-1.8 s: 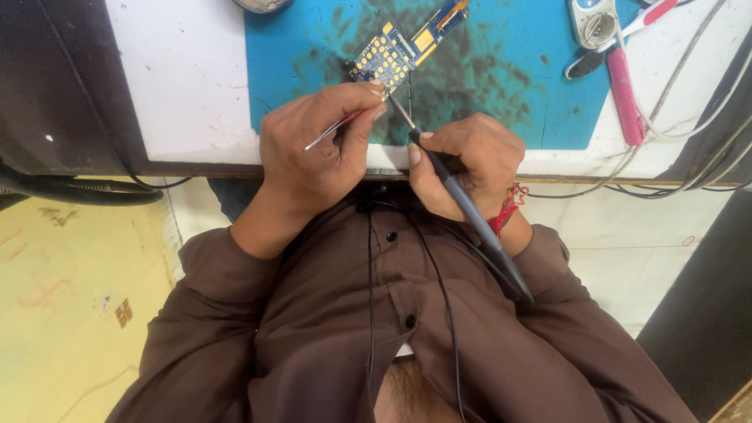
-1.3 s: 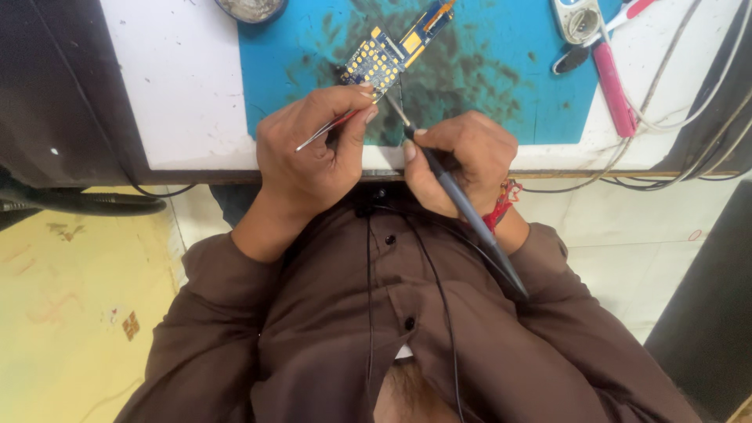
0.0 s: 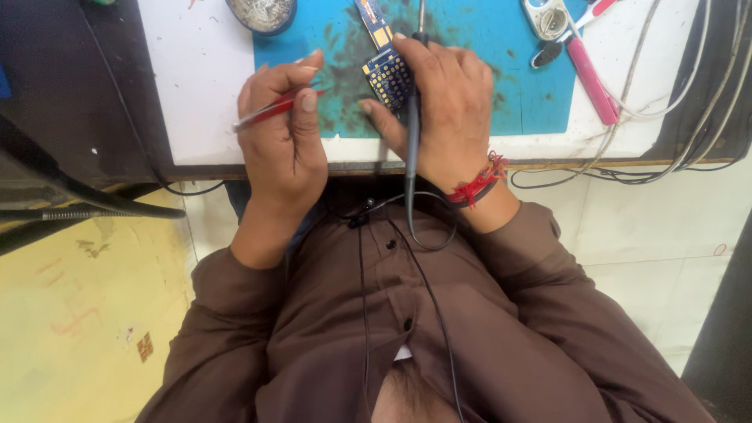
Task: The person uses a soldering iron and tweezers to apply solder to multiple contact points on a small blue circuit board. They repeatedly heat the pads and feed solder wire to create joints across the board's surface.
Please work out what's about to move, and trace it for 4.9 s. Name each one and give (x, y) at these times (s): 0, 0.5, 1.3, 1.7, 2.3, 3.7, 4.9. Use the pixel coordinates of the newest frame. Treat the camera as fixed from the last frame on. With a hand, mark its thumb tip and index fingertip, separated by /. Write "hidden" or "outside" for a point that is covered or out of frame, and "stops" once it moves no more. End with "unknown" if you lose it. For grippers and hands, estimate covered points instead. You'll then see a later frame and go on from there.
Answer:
grey soldering iron: (414, 118) (445, 120) (471, 138) (462, 164) (462, 166) stops
red tweezers: (276, 108) (268, 124) (339, 89) stops
small blue circuit board: (385, 62) (383, 75) (374, 53) (377, 49) stops
left hand: (310, 93)/(313, 78) (297, 106)/(287, 82) (373, 80)/(365, 73) stops
right hand: (373, 106)/(402, 46) (401, 109)/(425, 47) (441, 98)/(459, 64) (423, 121)/(437, 113) (421, 120)/(434, 114) stops

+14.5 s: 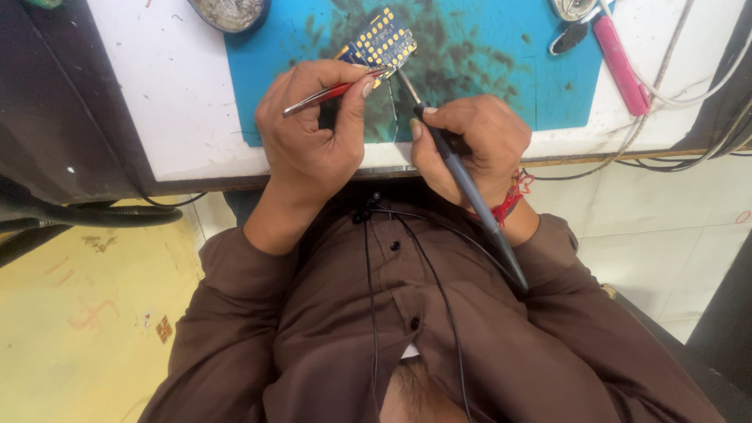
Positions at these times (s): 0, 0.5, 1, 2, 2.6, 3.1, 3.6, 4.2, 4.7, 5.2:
grey soldering iron: (461, 176) (460, 178) (460, 177) (460, 178) (461, 179) (460, 177) (460, 178) (458, 181) (462, 178) (494, 161)
right hand: (420, 125)/(434, 118) (419, 124)/(434, 118) (419, 125)/(433, 117) (419, 125)/(434, 117) (418, 126)/(433, 119) (417, 125)/(432, 118) (415, 127)/(432, 118) (415, 129)/(429, 121) (419, 128)/(435, 122) (452, 101)/(465, 99)

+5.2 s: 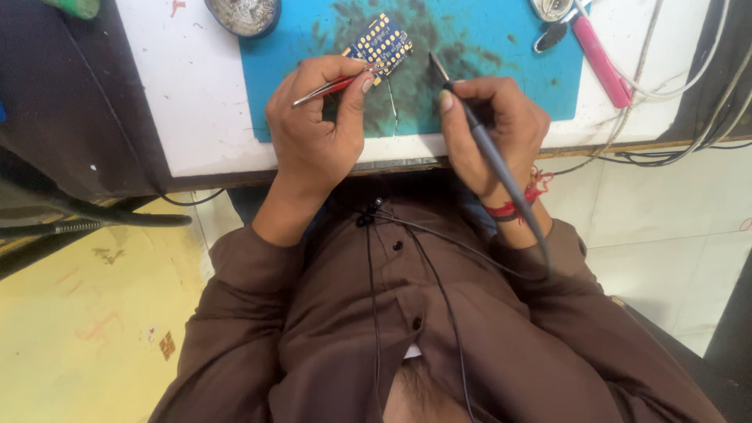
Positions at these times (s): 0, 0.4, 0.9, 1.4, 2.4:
grey soldering iron: (490, 152) (504, 162) (484, 157) (479, 158) (476, 157)
red tweezers: (333, 87) (335, 93) (346, 100) (347, 95) (346, 94)
left hand: (368, 76)/(356, 70) (370, 81)/(357, 74) (380, 80)/(372, 78) stops
right hand: (449, 96)/(461, 94) (447, 104)/(458, 102) (433, 106)/(449, 99) (430, 108)/(446, 104) (428, 107)/(443, 102)

